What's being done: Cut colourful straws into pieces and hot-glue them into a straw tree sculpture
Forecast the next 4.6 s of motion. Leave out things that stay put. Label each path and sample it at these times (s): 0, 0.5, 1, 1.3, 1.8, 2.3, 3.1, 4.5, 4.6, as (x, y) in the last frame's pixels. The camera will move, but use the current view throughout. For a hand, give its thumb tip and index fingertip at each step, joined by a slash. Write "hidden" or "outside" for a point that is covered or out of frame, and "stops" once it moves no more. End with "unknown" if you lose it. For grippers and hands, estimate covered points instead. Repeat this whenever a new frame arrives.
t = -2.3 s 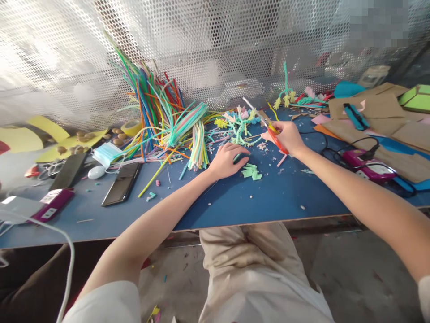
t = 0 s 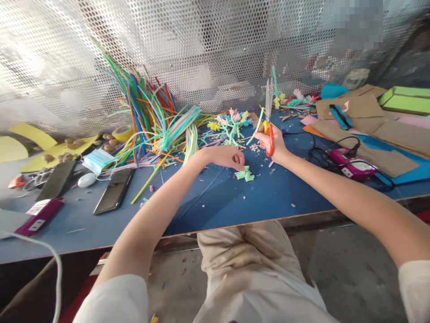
orange and yellow scissors: (268, 122) (269, 123) (269, 123) (269, 123) (261, 127) (264, 124) (254, 132) (259, 128) (269, 120)
long pale green bendy straw: (258, 127) (259, 126) (259, 126) (259, 127) (251, 132) (252, 127) (226, 87) hidden hidden
left hand: (244, 171)/(241, 170) (242, 171)/(242, 171) (244, 168)/(242, 170) (244, 162)/(243, 160) (248, 144)/(245, 147) (251, 148)/(250, 149) (228, 117)/(228, 117) (242, 156)/(241, 157) (242, 152)/(242, 153)
right hand: (252, 134)/(261, 133) (253, 133)/(263, 133) (253, 134)/(263, 133) (253, 133)/(262, 134) (247, 142)/(255, 139) (248, 140)/(257, 135) (245, 141)/(251, 143) (251, 144)/(257, 140) (256, 135)/(264, 132)

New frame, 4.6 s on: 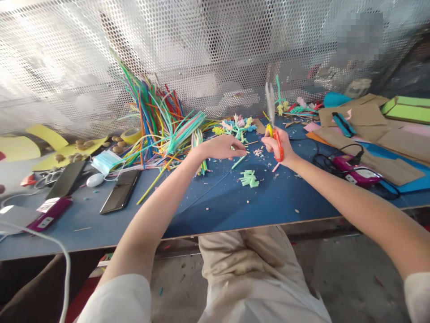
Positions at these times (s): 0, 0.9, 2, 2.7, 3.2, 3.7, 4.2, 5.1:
orange and yellow scissors: (273, 127) (277, 125) (276, 126) (266, 134) (266, 133) (262, 137) (263, 135) (260, 136)
short pale green straw: hidden hidden hidden (248, 142) (258, 149) (253, 166) (253, 166) (253, 154)
left hand: (247, 156)/(246, 157) (236, 154)/(237, 150) (239, 143)/(237, 140) (252, 144)/(248, 141) (250, 150)/(248, 147) (248, 145)/(245, 142) (236, 149)/(236, 150) (243, 147)/(243, 148)
right hand: (260, 140)/(268, 138) (263, 136)/(273, 136) (263, 137)/(270, 137) (252, 141)/(258, 146) (250, 146)/(261, 147) (247, 151)/(256, 149) (250, 146)/(257, 146) (247, 149)/(257, 148)

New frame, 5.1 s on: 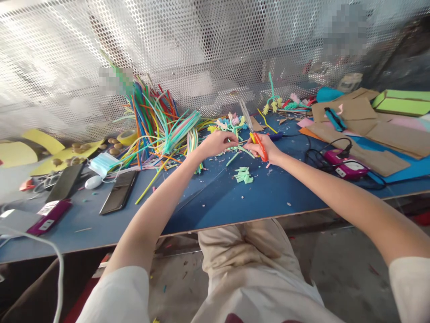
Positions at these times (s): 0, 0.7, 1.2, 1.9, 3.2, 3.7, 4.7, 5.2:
orange and yellow scissors: (253, 134) (265, 127) (266, 126) (262, 129) (254, 136) (253, 136) (258, 150) (252, 156)
short pale green straw: (247, 152) (250, 137) (250, 137) (245, 141) (237, 148) (236, 149) (228, 148) (227, 150)
short teal straw: (232, 159) (238, 165) (242, 169) (242, 164) hidden hidden (241, 165) (241, 165)
left hand: (237, 144)/(237, 146) (238, 166)/(237, 166) (240, 170)/(239, 168) (237, 168)/(237, 168) (240, 158)/(243, 165) (242, 160)/(242, 163) (232, 154)/(233, 155) (233, 156)/(233, 158)
right hand: (241, 146)/(251, 145) (246, 138)/(257, 135) (248, 136)/(257, 135) (244, 139)/(253, 139) (236, 149)/(243, 148) (235, 151)/(242, 147) (255, 161)/(262, 153) (248, 166)/(256, 161)

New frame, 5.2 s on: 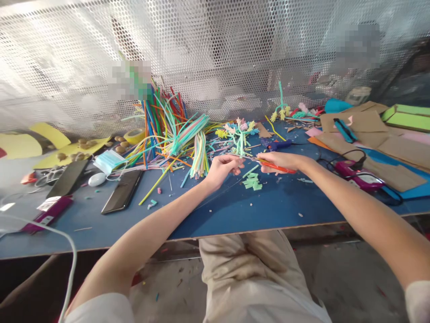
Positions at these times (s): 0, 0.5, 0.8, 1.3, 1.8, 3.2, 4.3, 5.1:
orange and yellow scissors: (262, 162) (262, 162) (263, 162) (261, 160) (266, 140) (259, 150) (258, 149) (269, 138)
left hand: (244, 161)/(243, 163) (244, 158)/(243, 160) (245, 160)/(243, 162) (252, 170)/(253, 170) (220, 158)/(218, 156) (237, 164)/(239, 164) (233, 161)/(236, 155) (248, 173)/(250, 171)
right hand: (258, 172)/(265, 168) (257, 168)/(265, 166) (257, 171)/(266, 167) (253, 169)/(263, 161) (255, 149)/(264, 150) (250, 160)/(256, 153) (250, 157)/(257, 152) (256, 146)/(263, 145)

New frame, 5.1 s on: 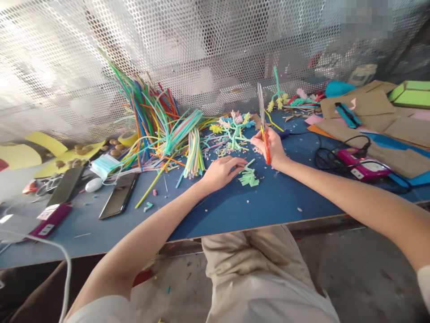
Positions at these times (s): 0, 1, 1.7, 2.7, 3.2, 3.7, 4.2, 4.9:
orange and yellow scissors: (264, 130) (249, 144) (251, 141) (248, 148) (248, 157) (249, 157) (249, 157) (251, 151)
pale green straw segment: hidden (242, 159) (240, 150) (215, 136) (226, 141) (232, 140) (233, 141) hidden
left hand: (243, 168)/(246, 166) (241, 158)/(239, 162) (240, 159)/(239, 160) (217, 141)/(218, 142) (226, 148)/(227, 152) (229, 151)/(228, 155) (231, 151)/(229, 156) (235, 155)/(235, 157)
right hand: (250, 140)/(258, 138) (240, 156)/(250, 148) (242, 153)/(252, 147) (241, 160)/(256, 152) (242, 169)/(251, 158) (243, 171)/(250, 159) (243, 170)/(251, 161) (246, 161)/(256, 153)

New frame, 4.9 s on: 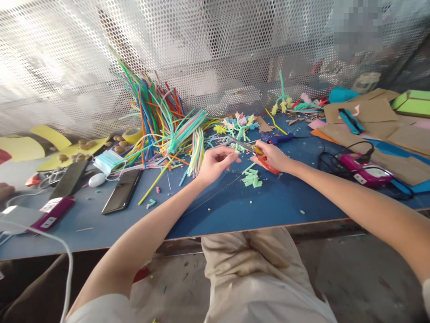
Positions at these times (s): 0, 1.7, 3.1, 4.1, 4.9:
orange and yellow scissors: (255, 153) (256, 145) (255, 145) (264, 135) (256, 147)
right hand: (250, 162)/(260, 155) (249, 158)/(263, 150) (248, 160)/(254, 150) (253, 148)/(261, 143) (250, 163)/(255, 154)

